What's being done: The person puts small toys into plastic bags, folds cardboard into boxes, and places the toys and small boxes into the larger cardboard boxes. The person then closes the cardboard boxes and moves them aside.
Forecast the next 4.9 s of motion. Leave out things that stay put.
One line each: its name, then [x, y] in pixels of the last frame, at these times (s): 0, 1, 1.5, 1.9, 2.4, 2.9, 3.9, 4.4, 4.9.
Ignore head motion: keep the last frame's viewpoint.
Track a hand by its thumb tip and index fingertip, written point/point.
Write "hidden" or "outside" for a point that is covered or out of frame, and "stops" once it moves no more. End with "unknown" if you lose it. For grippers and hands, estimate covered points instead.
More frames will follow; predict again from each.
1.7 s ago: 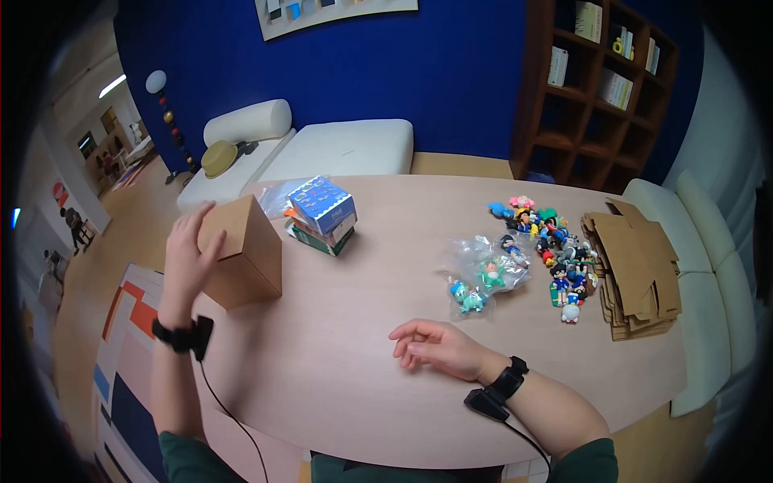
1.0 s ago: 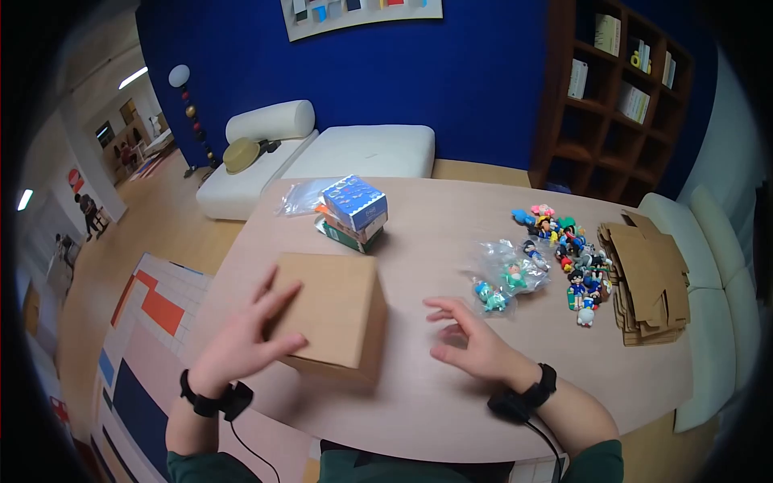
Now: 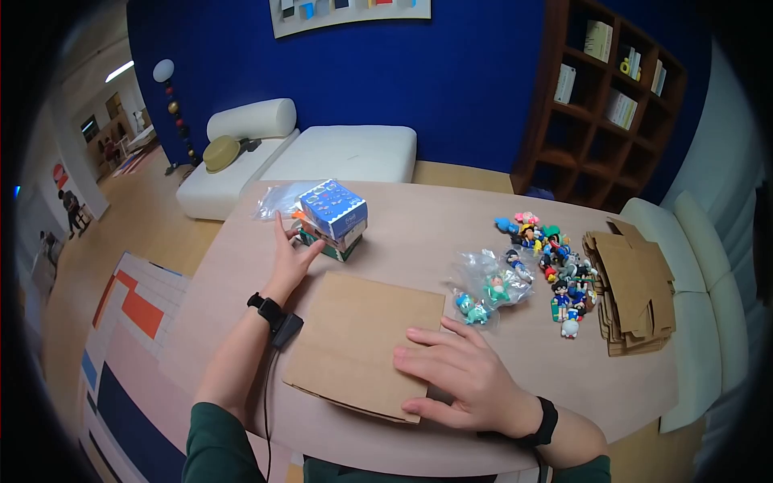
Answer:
brown cardboard box: [366, 345] [367, 345] [367, 319] [380, 288] [383, 247] [391, 241] [398, 230] [397, 235] [401, 252]
stack of blue, orange and green small boxes: [331, 220] [268, 230] [252, 240] stops
left hand: [323, 245]/[277, 214] [267, 262]/[248, 254] [241, 275]/[223, 272] [313, 288]/[337, 272] [306, 193]/[335, 203] [331, 175]/[349, 184] [421, 261]/[444, 212] [347, 226]/[341, 203] [339, 264]/[350, 229]
right hand: [405, 406]/[400, 362] [404, 417]/[402, 368] [403, 384]/[400, 333] [408, 342]/[436, 275] [421, 335]/[414, 308] [436, 308]/[450, 266] [425, 327]/[419, 322] [463, 310]/[467, 281] [452, 297]/[442, 295]

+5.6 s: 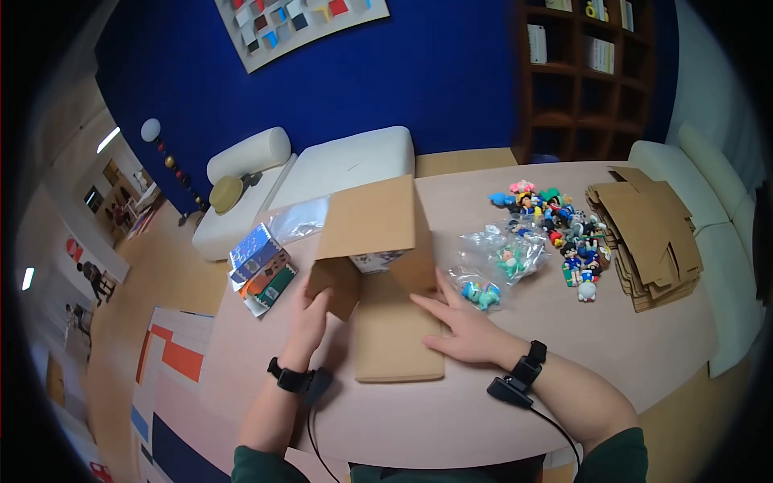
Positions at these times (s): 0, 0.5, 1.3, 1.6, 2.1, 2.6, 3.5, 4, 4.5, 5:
grey and white Bricks box: [377, 260] [377, 260] [393, 261] [391, 289] [418, 329] [399, 313] [396, 316] [395, 316] [387, 311] [407, 327]
left hand: [330, 292]/[323, 263] [318, 310]/[298, 288] [396, 282]/[396, 266] [376, 285]/[366, 281] [403, 357]/[406, 305] [380, 311]/[396, 299] [372, 329]/[384, 284] [368, 327]/[388, 287] [355, 314]/[382, 284] [403, 366]/[378, 291]
right hand: [427, 340]/[416, 300] [427, 345]/[419, 300] [442, 307]/[437, 294] [440, 310]/[433, 308] [436, 318]/[431, 310] [434, 326]/[425, 303] [436, 330]/[432, 308] [439, 328]/[435, 306] [432, 334]/[432, 326] [435, 333]/[425, 321]

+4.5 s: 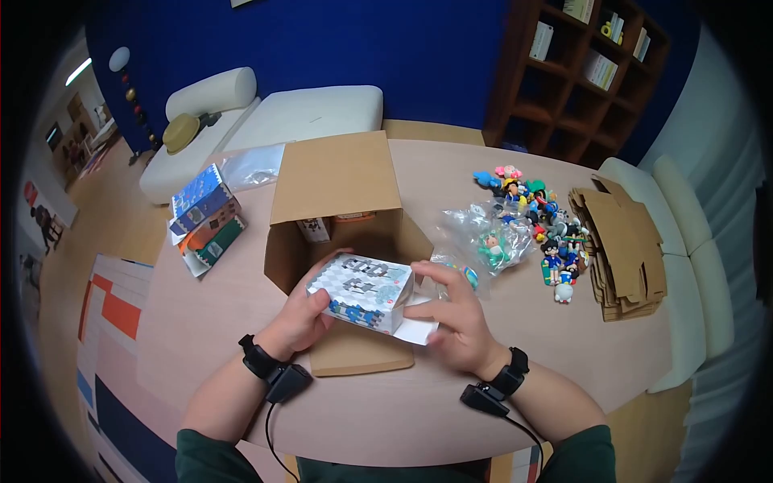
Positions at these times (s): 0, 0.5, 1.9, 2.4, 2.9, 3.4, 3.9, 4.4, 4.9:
grey and white Bricks box: [362, 292] [384, 312] [365, 286] [368, 282] [388, 290] [371, 278] [391, 309] [189, 250] [234, 294]
brown monkey toy in a plastic bag: hidden hidden hidden hidden hidden [442, 302] [492, 233] [493, 238] [497, 241]
left hand: [325, 294]/[352, 254] [375, 358]/[350, 264] [350, 321]/[330, 246] [337, 318]/[324, 274] [365, 316]/[354, 276] [350, 302]/[349, 262] [370, 335]/[367, 288] [185, 294]/[149, 240] [222, 322]/[196, 304]
right hand: [413, 324]/[414, 314] [413, 322]/[401, 306] [408, 322]/[393, 314] [409, 326]/[390, 309] [410, 324]/[405, 294] [464, 283]/[455, 284] [485, 267]/[480, 260] [474, 282]/[469, 271] [473, 284]/[469, 273]

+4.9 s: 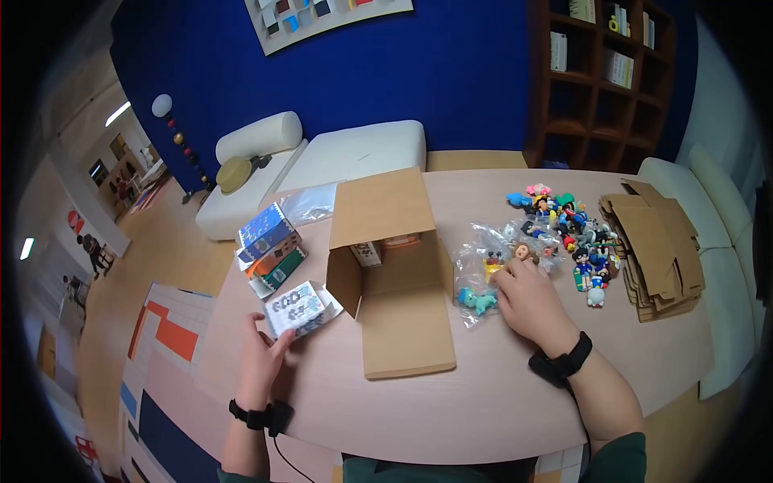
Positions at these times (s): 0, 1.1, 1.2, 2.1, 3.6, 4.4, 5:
grey and white Bricks box: [297, 310] [305, 295] stops
orange Bricks box: [401, 242] [399, 241] [403, 244] [438, 302] [432, 299] [440, 295] [441, 300]
pink toy in a plastic bag: hidden hidden hidden hidden hidden [540, 226] [496, 260]
left hand: [286, 332]/[262, 318] [415, 267]/[409, 240] [417, 278]/[413, 252] [436, 328]/[434, 276] [432, 333]/[423, 270] [436, 339]/[427, 267] [437, 341]/[428, 267]
right hand: [504, 293]/[500, 283] [506, 295]/[501, 286] [507, 294]/[501, 286] [452, 320]/[461, 309] [473, 312]/[469, 305] [548, 234]/[546, 220] [514, 265]/[506, 259]

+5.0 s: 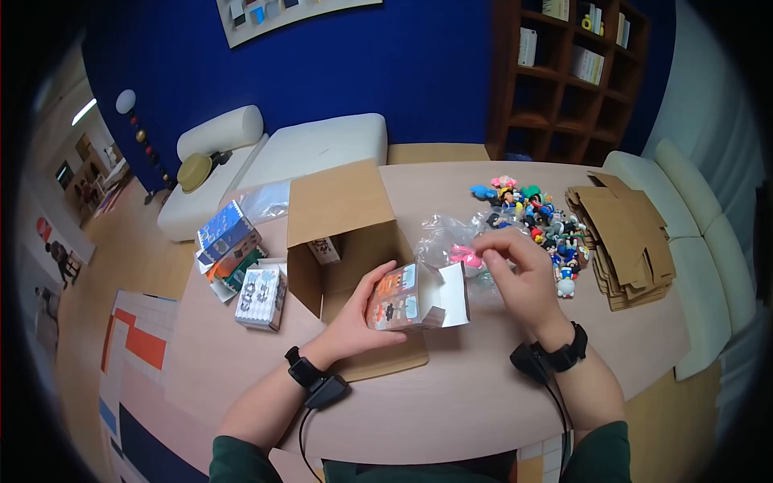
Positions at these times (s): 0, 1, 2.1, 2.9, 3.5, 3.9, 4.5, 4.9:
orange Bricks box: [407, 297] [368, 292] [402, 295] [245, 285] stops
white and brown Bricks box: [324, 250] [324, 250] [324, 250] [324, 250] [325, 246] [361, 291] [372, 301] [377, 290]
pink toy in a plastic bag: [464, 255] [465, 270] stops
left hand: [407, 340]/[393, 264] [374, 334]/[318, 241] [355, 337]/[336, 275] [245, 301]/[220, 295] [362, 276]/[343, 247] [363, 288]/[350, 262] [385, 322]/[347, 253] [368, 317]/[340, 269]
right hand: [483, 260]/[475, 253] [424, 317]/[403, 314] [441, 316]/[434, 297] [416, 376]/[398, 366] [417, 374]/[399, 364] [415, 374]/[399, 365] [409, 360]/[404, 350] [415, 326]/[418, 318]

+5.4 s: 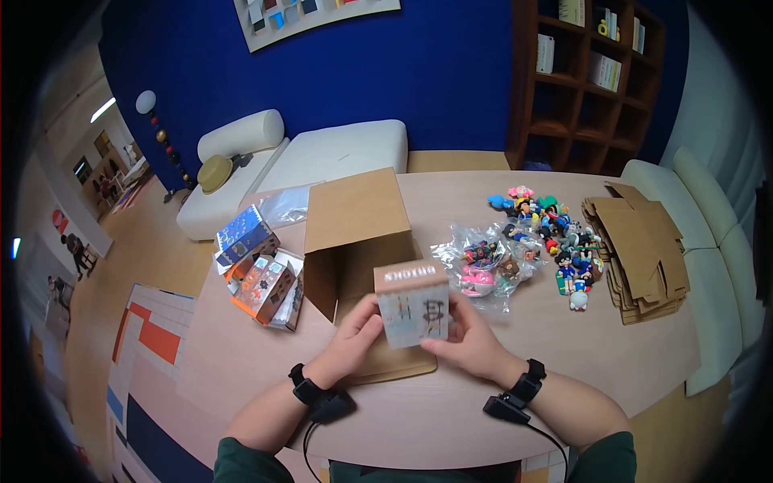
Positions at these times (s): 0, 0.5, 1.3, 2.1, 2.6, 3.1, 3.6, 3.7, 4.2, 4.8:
white and brown Bricks box: [413, 303] [399, 304] [398, 314] [402, 319] [395, 320] [407, 332] [395, 303] [396, 305] [399, 323] [389, 309]
black-haired figurine in a plastic bag: hidden hidden hidden hidden hidden hidden [469, 262] [512, 235] [515, 258] [516, 270]
left hand: [382, 320]/[388, 293] [382, 309]/[386, 280] [399, 333]/[380, 292] [402, 340]/[395, 293] [398, 336]/[389, 302] [398, 344]/[402, 313] [395, 326]/[372, 291] [396, 328]/[372, 292] [397, 338]/[377, 299] [394, 332]/[364, 290]
right hand: [426, 340]/[434, 304] [421, 363]/[420, 302] [431, 339]/[425, 304] [425, 344]/[436, 311] [425, 358]/[427, 336] [430, 366]/[430, 345] [493, 277]/[500, 250] [521, 255]/[532, 226] [493, 267]/[496, 239] [420, 367]/[428, 339]

